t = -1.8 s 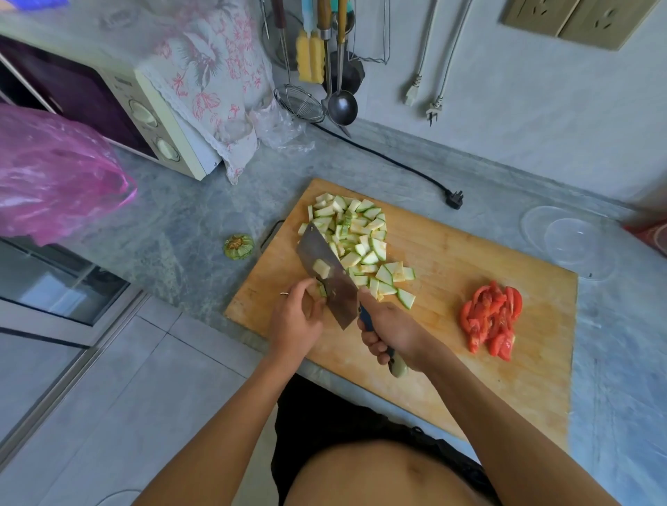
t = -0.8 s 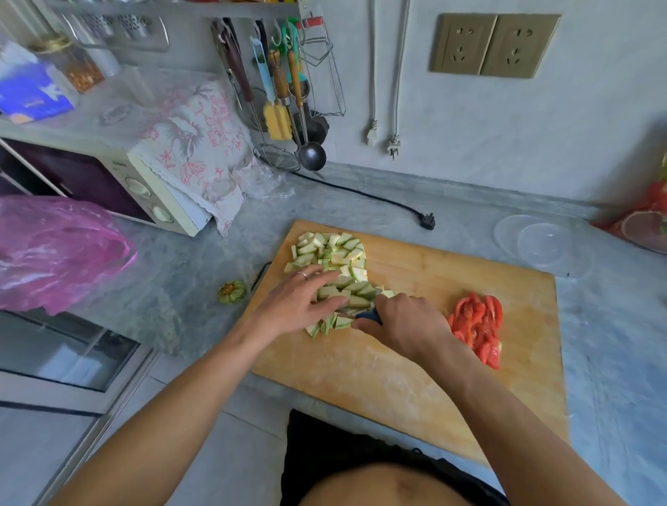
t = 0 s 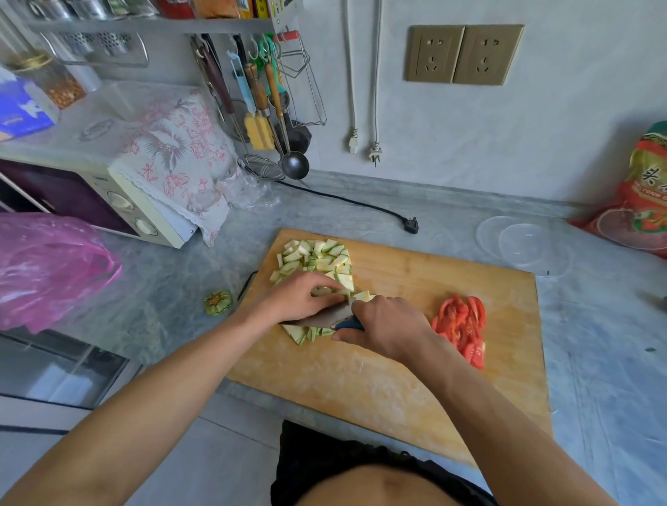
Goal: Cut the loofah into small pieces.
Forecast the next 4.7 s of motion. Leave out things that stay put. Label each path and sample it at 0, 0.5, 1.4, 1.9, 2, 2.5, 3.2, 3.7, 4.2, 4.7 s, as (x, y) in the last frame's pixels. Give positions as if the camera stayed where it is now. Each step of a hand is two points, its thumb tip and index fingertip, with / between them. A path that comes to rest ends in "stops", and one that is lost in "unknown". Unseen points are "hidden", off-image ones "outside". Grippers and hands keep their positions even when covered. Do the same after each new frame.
cleaver with blue handle: (333, 317) (333, 315) (341, 304) (382, 288) (381, 294) (387, 294) (369, 297) (387, 297) (368, 254) (351, 259)
left hand: (341, 297)/(344, 289) (328, 297)/(328, 280) (278, 264)/(283, 256) (337, 337)/(292, 293) (331, 328)/(291, 294) (378, 340)/(381, 318) (342, 296)/(346, 288) (350, 325)/(352, 310) (308, 256)/(303, 245) (310, 252)/(310, 244)
right hand: (334, 330)/(362, 318) (344, 334)/(377, 322) (354, 323)/(387, 328) (388, 301)/(398, 335) (386, 307)/(395, 339) (396, 305)/(398, 345) (388, 299)/(382, 337) (394, 305)/(395, 345) (377, 262)/(383, 299) (366, 262)/(368, 297)

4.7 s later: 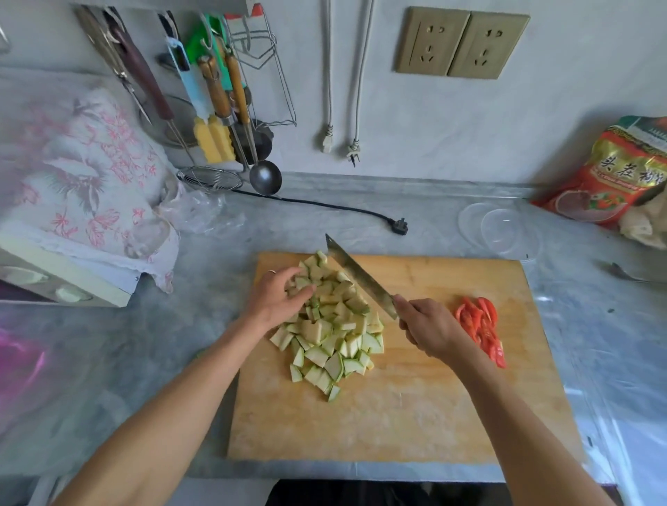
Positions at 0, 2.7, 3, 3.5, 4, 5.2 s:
cleaver with blue handle: (375, 291) (398, 352) (397, 347) (396, 345) (435, 359) (464, 321)
pile of chopped loofah pieces: (329, 326) (332, 338) (329, 338) (325, 334) (317, 333) (327, 338)
left hand: (316, 285)/(305, 269) (309, 342)/(278, 322) (349, 365)/(295, 324) (375, 401)/(356, 337) (401, 355)/(393, 326) (408, 362)/(412, 358)
right hand: (395, 293)/(404, 331) (400, 386)/(397, 410) (402, 376)/(390, 405) (404, 378)/(386, 399) (458, 377)/(445, 414) (489, 369)/(495, 369)

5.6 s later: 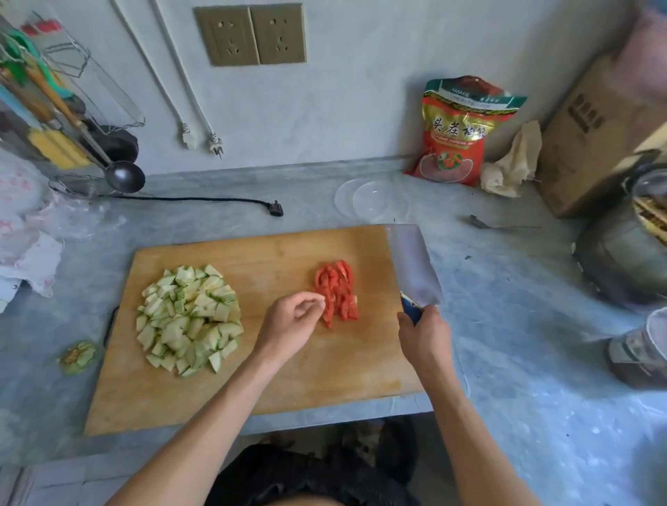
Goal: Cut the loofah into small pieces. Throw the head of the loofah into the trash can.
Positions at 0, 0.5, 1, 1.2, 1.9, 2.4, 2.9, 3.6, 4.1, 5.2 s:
cleaver with blue handle: (417, 280) (404, 286) (431, 287) (427, 287) (421, 290) stops
round green loofah end: (78, 357) (78, 357) (78, 357) (78, 357) (78, 357) (82, 351) (77, 352) outside outside (307, 474)
round green loofah end: hidden hidden hidden hidden hidden hidden hidden (67, 362) (75, 364) (381, 496)
left hand: (323, 302)/(328, 300) (355, 305)/(362, 306) (374, 306)/(382, 306) (368, 304)/(375, 304) (141, 379)/(141, 372) (87, 365)/(75, 334) (73, 363)/(78, 345) outside outside (303, 466)/(310, 452)
right hand: (404, 315)/(412, 320) (398, 326)/(400, 321) (425, 318)/(435, 321) (426, 318)/(429, 318) (215, 344)/(218, 342) (116, 376)/(126, 374) (109, 379)/(118, 383) (74, 369)/(67, 345) (83, 376)/(81, 337) (378, 493)/(382, 488)

